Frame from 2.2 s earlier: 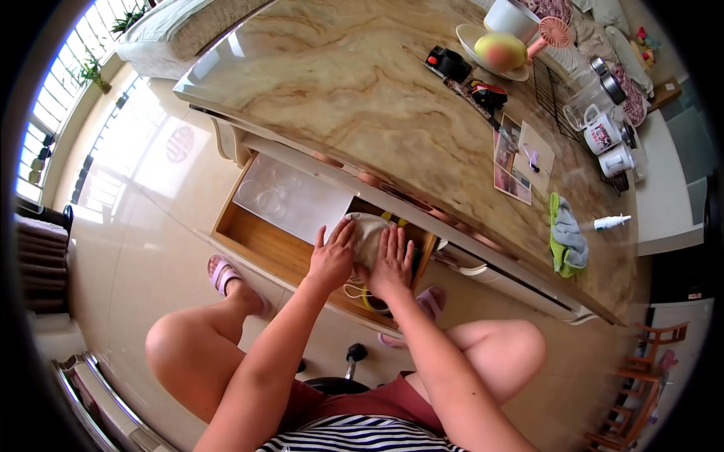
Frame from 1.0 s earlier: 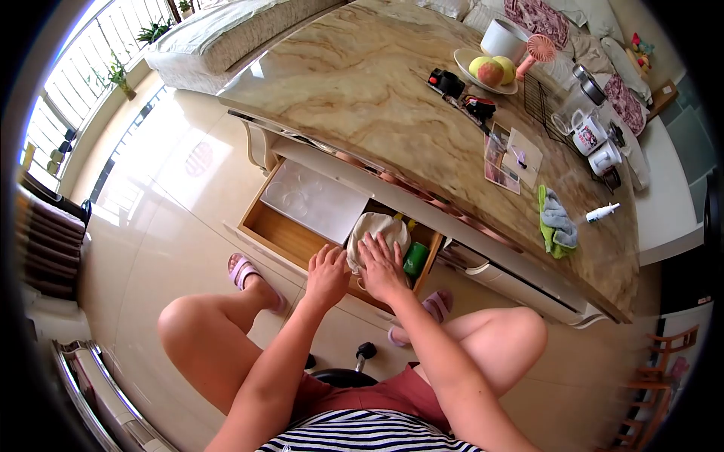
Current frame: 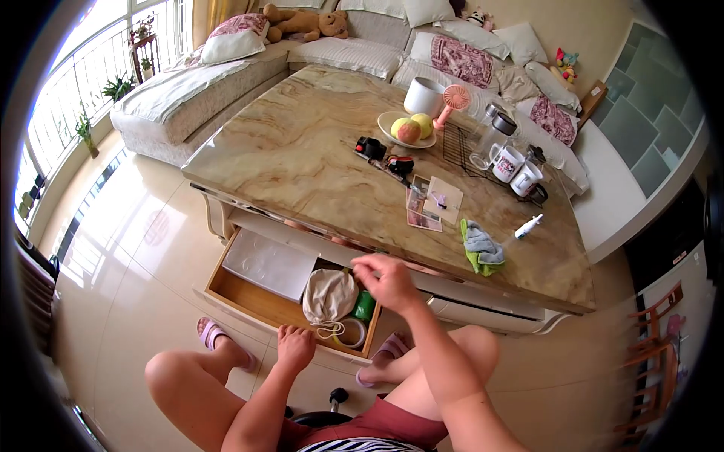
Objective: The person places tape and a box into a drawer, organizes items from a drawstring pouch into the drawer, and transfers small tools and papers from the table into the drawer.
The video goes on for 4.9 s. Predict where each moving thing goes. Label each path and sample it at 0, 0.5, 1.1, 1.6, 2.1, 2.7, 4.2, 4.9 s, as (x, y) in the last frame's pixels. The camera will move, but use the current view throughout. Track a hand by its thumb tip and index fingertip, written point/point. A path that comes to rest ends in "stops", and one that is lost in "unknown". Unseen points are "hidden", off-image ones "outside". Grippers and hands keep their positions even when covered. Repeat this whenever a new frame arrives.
long thin knife-like tool: (381, 167) (384, 169) (383, 171) (363, 162) (266, 284) (247, 305) stops
black and red tape measure: (399, 165) (399, 165) (399, 165) (399, 165) (399, 165) (399, 165) (397, 164) (257, 292)
left hand: (313, 337)/(310, 337) (313, 337)/(309, 337) (314, 335)/(311, 338) (314, 333)/(313, 328) (246, 318)/(224, 322) (257, 315)/(234, 318) (283, 316)/(261, 294) (311, 336)/(312, 329)
right hand: (359, 268)/(356, 261) (413, 188)/(412, 181) (406, 190)/(407, 188) (383, 186)/(385, 182) (283, 296)/(283, 291) (263, 313)/(264, 309) (388, 171)/(403, 155) (252, 299)/(263, 287)

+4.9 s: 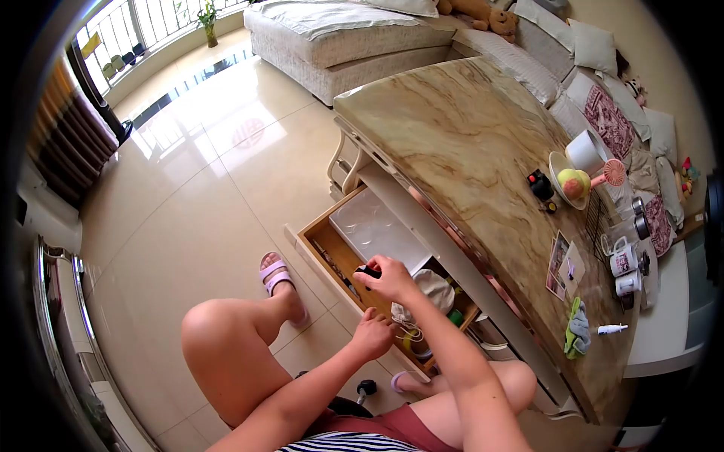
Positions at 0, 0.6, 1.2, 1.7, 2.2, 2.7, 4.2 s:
black and red tape measure: (369, 272) (332, 244) (331, 238) stops
black bottle with red cap: (540, 185) (540, 185) (540, 185) (540, 184) (479, 176) (348, 257) (345, 258)
right hand: (357, 276)/(372, 267) (325, 249)/(342, 247) (385, 251)/(380, 242) (543, 186)/(558, 174) (476, 189)/(490, 162) (341, 264)/(350, 247) (554, 217)/(553, 196)

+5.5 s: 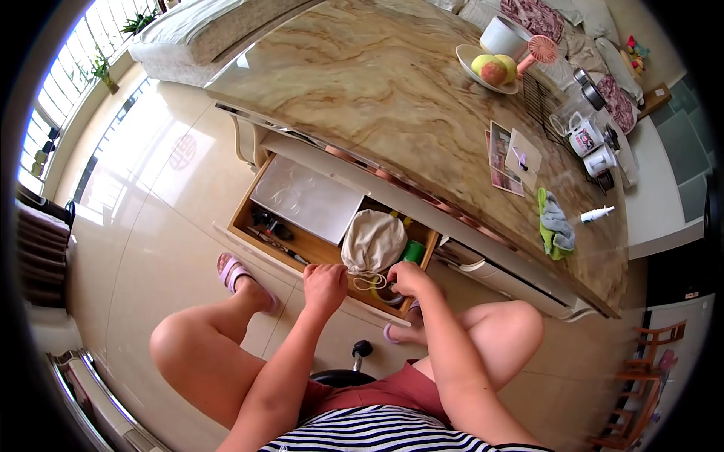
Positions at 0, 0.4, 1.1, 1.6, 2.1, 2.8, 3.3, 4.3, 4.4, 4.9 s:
small purple and black clip: (521, 162) (521, 162) (521, 162) (520, 161) (516, 158) (391, 282) (392, 282) hidden hidden hidden
stack of photo cards with beige back: (515, 159) (515, 159) (515, 159) (515, 159) (515, 159) (515, 159) (515, 159) (498, 157) (491, 161) (451, 194)
left hand: (344, 272)/(344, 271) (344, 272)/(344, 271) (350, 267)/(350, 263) (353, 267)/(354, 263) (360, 272)/(359, 267) (344, 263)/(343, 258) (348, 265)/(348, 260) (389, 242)/(393, 236) (409, 230)/(416, 226) (451, 201)/(458, 208)
right hand: (396, 289)/(389, 281) (398, 283)/(385, 277) (543, 172)/(538, 162) (517, 168)/(518, 159) (516, 164)/(516, 159) (392, 288)/(390, 284) (391, 277)/(390, 274) (495, 152)/(505, 138) (489, 156)/(497, 141) (463, 192)/(458, 163)

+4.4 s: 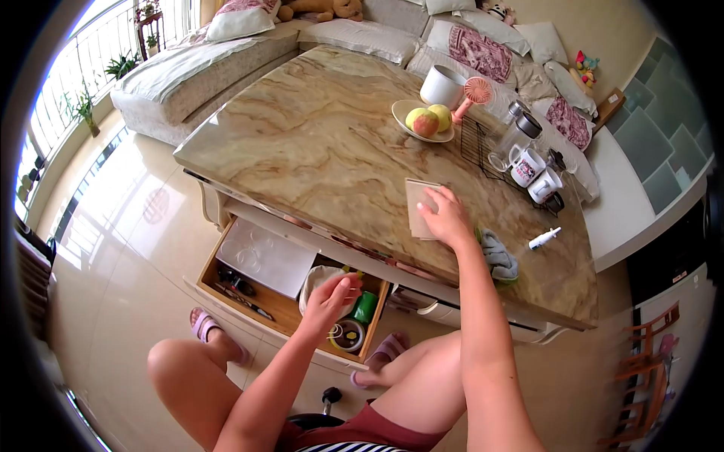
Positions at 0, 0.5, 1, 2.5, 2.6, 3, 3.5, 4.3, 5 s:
stack of photo cards with beige back: (425, 209) (384, 245) (410, 206) (293, 271) (281, 285) (283, 276) (292, 263) (287, 259) (284, 263)
left hand: (346, 280)/(356, 276) (380, 252)/(391, 257) (373, 211)/(346, 181) (267, 265)/(267, 260) (258, 278)/(258, 270) (263, 298)/(252, 285) (273, 312)/(274, 306) (274, 316)/(275, 310) (274, 324)/(265, 299)
right hand: (420, 206)/(429, 190) (392, 243)/(386, 217) (432, 221)/(436, 211) (317, 277)/(319, 279) (305, 289)/(309, 293) (292, 289)/(290, 290) (291, 266)/(294, 267) (290, 268)/(294, 267) (314, 324)/(308, 325)

